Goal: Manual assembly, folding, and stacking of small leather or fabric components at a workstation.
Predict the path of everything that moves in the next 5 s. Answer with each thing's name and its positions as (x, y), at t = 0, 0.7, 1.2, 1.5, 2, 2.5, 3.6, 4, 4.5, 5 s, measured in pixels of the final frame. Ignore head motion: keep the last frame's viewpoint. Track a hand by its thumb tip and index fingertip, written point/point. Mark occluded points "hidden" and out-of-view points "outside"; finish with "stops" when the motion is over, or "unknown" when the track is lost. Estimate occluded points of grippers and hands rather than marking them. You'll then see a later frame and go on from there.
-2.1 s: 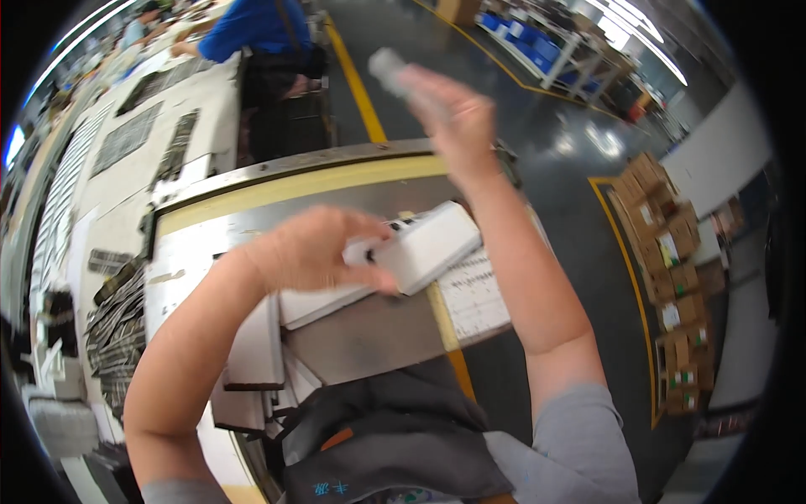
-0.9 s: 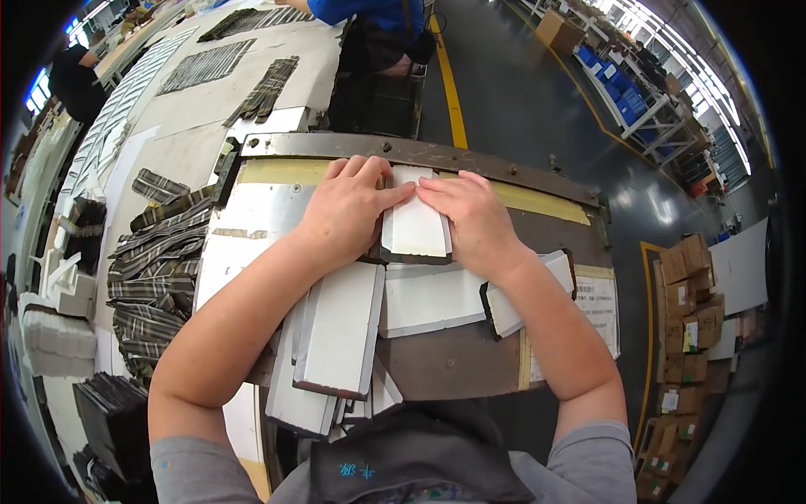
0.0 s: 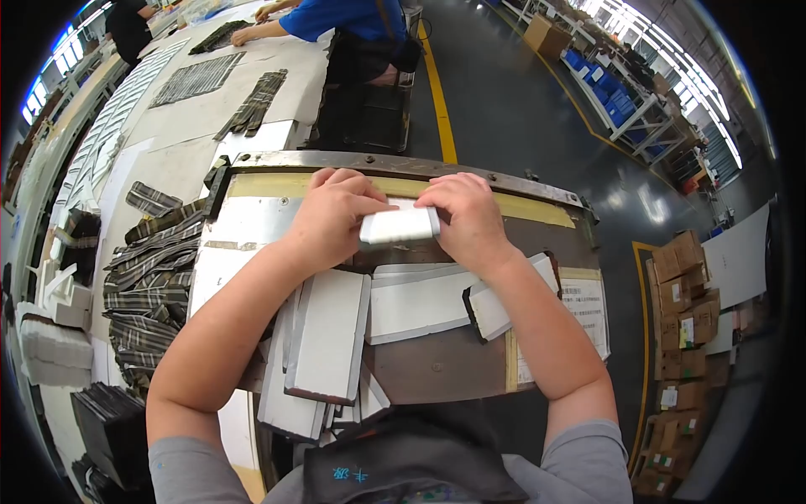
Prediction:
white-backed leather panel with dark edges: (401, 222) (398, 206) (398, 213) (397, 222) (402, 225) (350, 318) (346, 324) stops
white-backed leather panel with dark edges: (504, 300) (504, 300) (504, 300) (504, 300) (504, 300) (509, 306) (405, 229) (405, 225) (405, 235) (398, 233)
left hand: (371, 222)/(392, 208) (369, 229)/(401, 209) (358, 216)/(386, 198) (361, 220)/(387, 203) (362, 221)/(385, 212) (343, 287)/(377, 290) (370, 221)/(395, 188) (365, 221)/(393, 197) (365, 227)/(391, 205) (367, 221)/(389, 206)
right hand: (422, 211)/(424, 199) (409, 241)/(400, 191) (420, 236)/(397, 194) (421, 233)/(400, 201) (425, 232)/(414, 193) (499, 328)/(489, 271) (413, 236)/(398, 206) (438, 228)/(408, 194) (427, 226)/(410, 203) (431, 215)/(424, 198)

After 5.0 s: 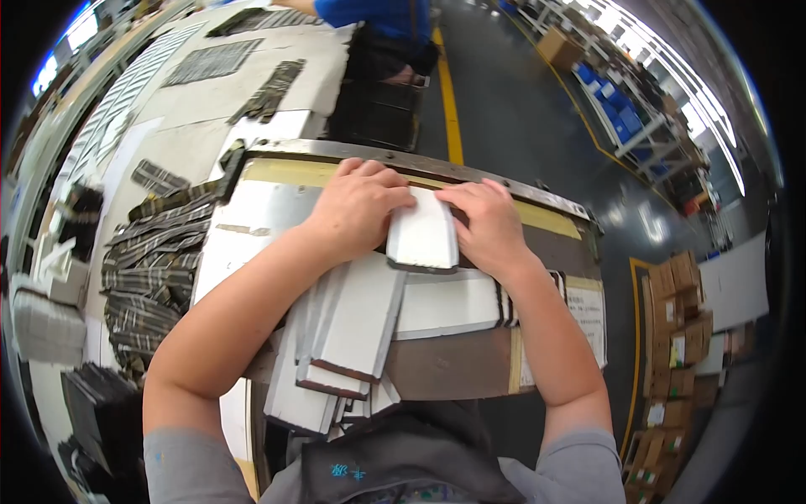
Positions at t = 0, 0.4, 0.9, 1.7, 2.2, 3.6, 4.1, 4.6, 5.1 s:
white-backed leather panel with dark edges: (422, 231) (431, 180) (426, 209) (423, 221) (416, 229) (359, 294) stops
white-backed leather panel with dark edges: (447, 304) (447, 304) (447, 304) (447, 304) (447, 304) (495, 277) (621, 157) (426, 214) (424, 223)
white-backed leather panel with dark edges: hidden hidden hidden hidden hidden hidden (542, 291) (487, 284) (487, 284)
fanned stack of white leather panels: (482, 301) (482, 301) (482, 301) (482, 301) (482, 301) (482, 301) (562, 296) (546, 282) (546, 282)
left hand: (386, 216)/(410, 203) (413, 205)/(432, 168) (388, 226)/(418, 210) (383, 219)/(411, 197) (386, 212)/(411, 204) (433, 261)/(455, 243) (467, 309)/(490, 291) (387, 220)/(416, 200) (388, 217)/(419, 199)
right hand: (451, 216)/(445, 199) (454, 204)/(455, 200) (435, 233)/(425, 196) (438, 236)/(423, 200) (438, 228)/(427, 197) (491, 291)/(497, 267) (593, 146)/(593, 153) (432, 233)/(421, 213) (444, 234)/(429, 196)

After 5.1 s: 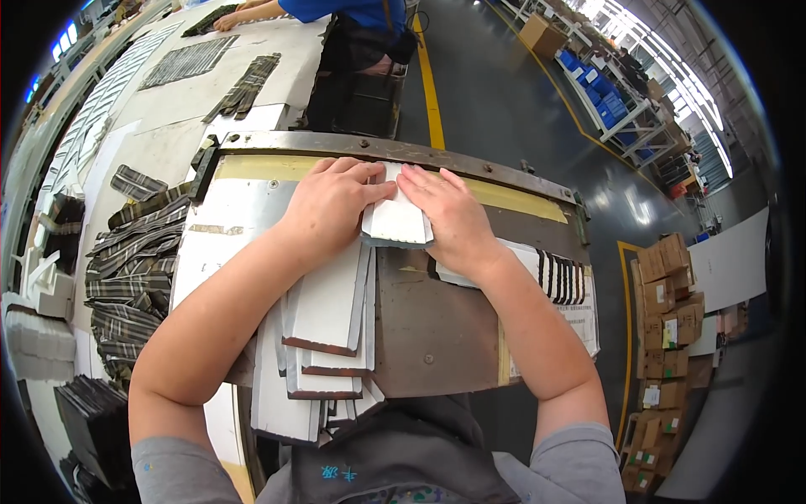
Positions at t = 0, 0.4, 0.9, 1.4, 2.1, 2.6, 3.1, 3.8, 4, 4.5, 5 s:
white-backed leather panel with dark edges: (397, 212) (399, 214) (398, 215) (401, 228) (419, 188) (433, 142) (384, 191) (397, 202) (395, 208) (397, 223) (351, 270)
left hand: (361, 208)/(392, 188) (358, 204)/(389, 186) (354, 204)/(388, 187) (358, 213)/(388, 196) (378, 199)/(393, 193) (373, 168)/(370, 149) (360, 218)/(403, 192) (353, 207)/(382, 183) (355, 206)/(382, 184) (353, 212)/(380, 196) (316, 226)/(347, 229)
right hand: (420, 222)/(402, 183) (416, 225)/(400, 191) (416, 227)/(400, 192) (415, 230)/(401, 199) (416, 204)/(410, 188) (451, 170)/(456, 158) (405, 228)/(395, 200) (421, 225)/(394, 190) (415, 219)/(396, 188) (410, 222)/(400, 194) (473, 264)/(457, 214)

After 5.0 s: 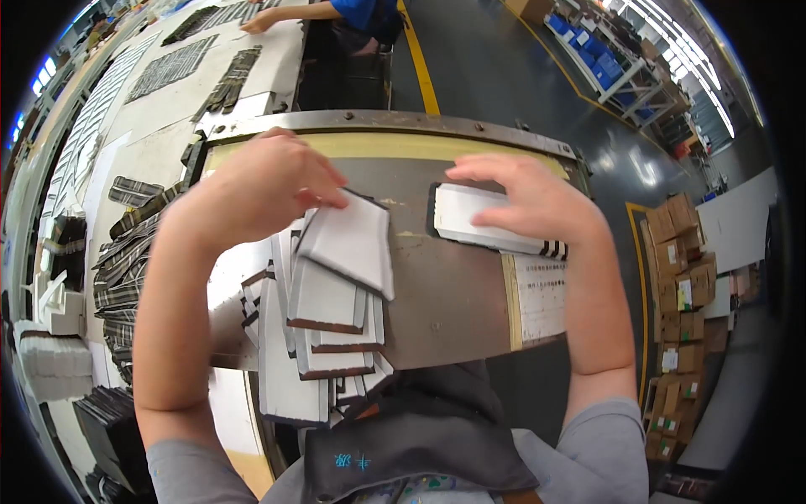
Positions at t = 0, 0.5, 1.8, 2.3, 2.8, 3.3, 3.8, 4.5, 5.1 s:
white-backed leather panel with dark edges: (350, 242) (343, 274) stops
white-backed leather panel with dark edges: (481, 218) (474, 218) (395, 166) (395, 172) (396, 184) (397, 192) (392, 100) (382, 166) (384, 172)
left hand: (312, 202)/(343, 201) (402, 256)/(425, 238) (349, 191)/(390, 164) (355, 189)/(389, 167) (354, 189)/(390, 168) (355, 188)/(379, 168) (358, 140)/(353, 82) (341, 184)/(383, 157) (348, 197)/(384, 164)
right hand: (476, 227)/(454, 177) (483, 246)/(476, 206) (419, 184)/(398, 151) (428, 185)/(397, 157) (422, 188)/(399, 161) (412, 186)/(402, 153) (428, 147)/(433, 140) (405, 188)/(393, 154) (415, 184)/(394, 149)

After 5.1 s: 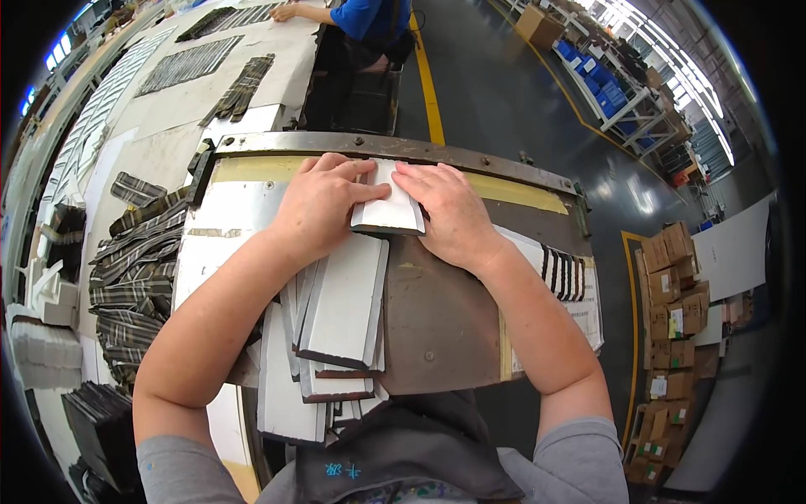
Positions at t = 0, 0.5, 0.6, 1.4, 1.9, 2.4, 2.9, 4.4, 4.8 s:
white-backed leather panel with dark edges: (387, 199) (391, 210) (393, 210) (361, 306) (379, 317) stops
white-backed leather panel with dark edges: (469, 252) (469, 252) (469, 252) (469, 252) (488, 260) (545, 181) (418, 191) (407, 210) (408, 218)
white-backed leather panel with dark edges: hidden hidden hidden hidden (473, 270) (510, 250) hidden (526, 254) (526, 254)
left hand: (348, 220)/(387, 189) (349, 207)/(381, 188) (348, 210)/(379, 191) (330, 231)/(365, 233) (413, 288)/(422, 289) (474, 297)/(478, 270) (390, 184)/(389, 163) (363, 201)/(386, 188) (364, 207)/(383, 195)
right hand: (416, 210)/(397, 175) (407, 211)/(397, 186) (407, 215)/(397, 190) (483, 258)/(465, 200) (488, 270)/(488, 241) (563, 150)/(563, 160) (440, 172)/(442, 169) (424, 218)/(406, 186) (421, 225)/(405, 193)

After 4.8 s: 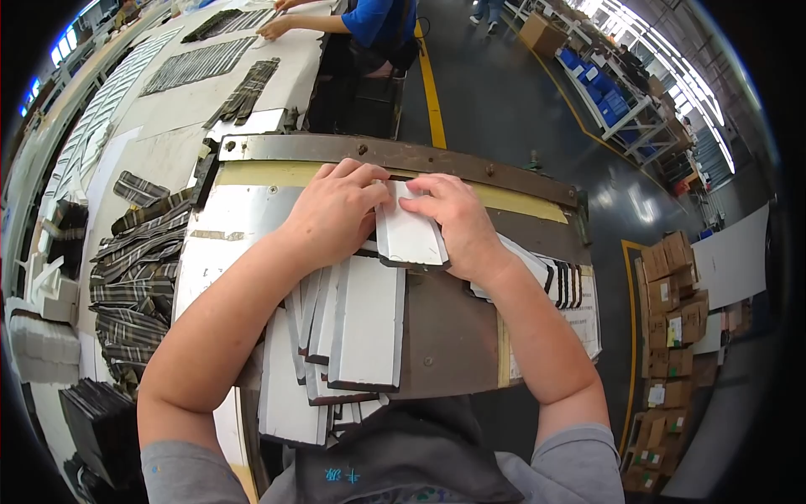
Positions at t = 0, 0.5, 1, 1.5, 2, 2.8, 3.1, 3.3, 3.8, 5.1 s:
white-backed leather panel with dark edges: (409, 226) (408, 220) (393, 182) (395, 192) (401, 206) (402, 211) (405, 233) (408, 238) (406, 203) (401, 222)
left hand: (366, 214)/(385, 202) (368, 211)/(380, 198) (360, 214)/(397, 185) (368, 220)/(400, 198) (362, 206)/(392, 190) (363, 209)/(390, 193) (363, 173)/(367, 167) (372, 171)/(364, 175) (339, 160)/(335, 164) (369, 205)/(384, 191)
right hand: (422, 232)/(407, 201) (424, 210)/(423, 184) (413, 218)/(402, 209) (403, 226)/(399, 188) (424, 217)/(404, 189) (415, 224)/(402, 199) (412, 220)/(399, 203) (410, 220)/(396, 208) (425, 197)/(408, 181) (417, 213)/(402, 195)

